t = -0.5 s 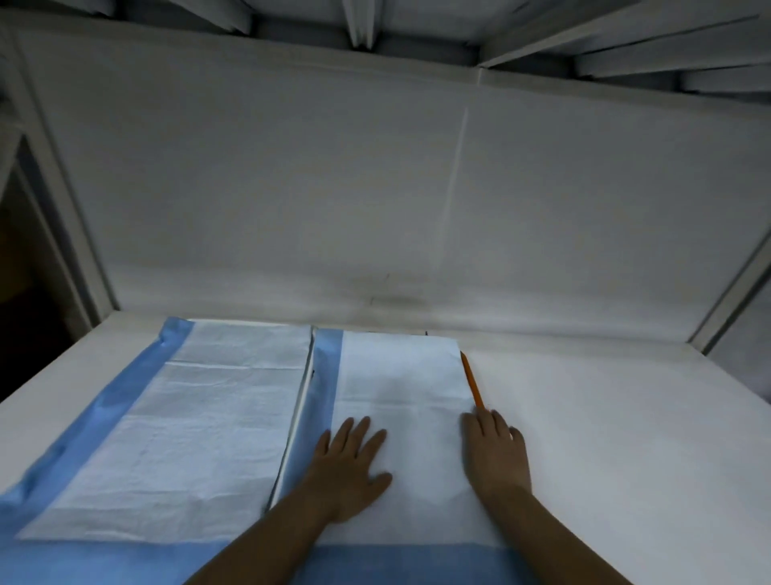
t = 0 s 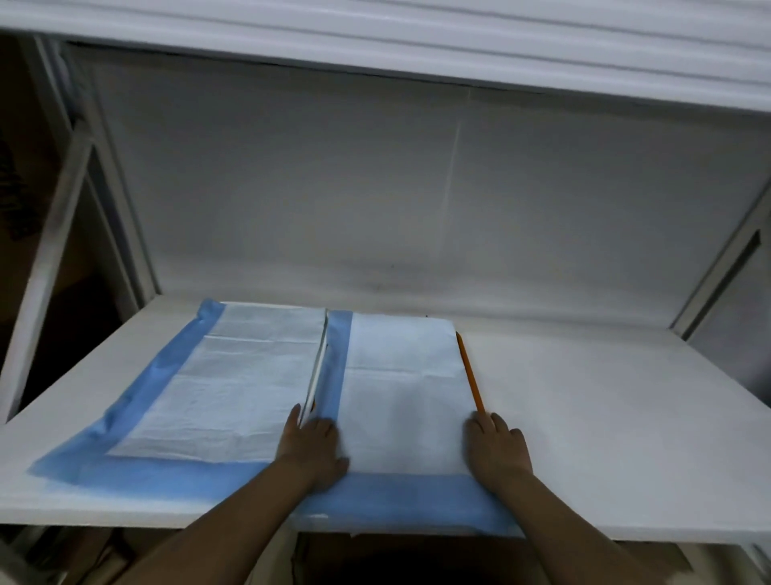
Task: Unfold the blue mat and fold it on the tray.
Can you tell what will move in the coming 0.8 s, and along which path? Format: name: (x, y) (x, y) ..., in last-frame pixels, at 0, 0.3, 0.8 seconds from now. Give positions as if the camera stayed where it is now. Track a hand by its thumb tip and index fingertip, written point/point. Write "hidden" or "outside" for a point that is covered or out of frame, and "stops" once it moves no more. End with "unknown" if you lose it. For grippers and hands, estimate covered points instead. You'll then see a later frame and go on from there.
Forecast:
left hand: (349, 450)/(336, 417) (352, 438)/(337, 406) (356, 462)/(339, 459)
right hand: (475, 435)/(470, 414) (453, 433)/(455, 413) (449, 468)/(454, 465)

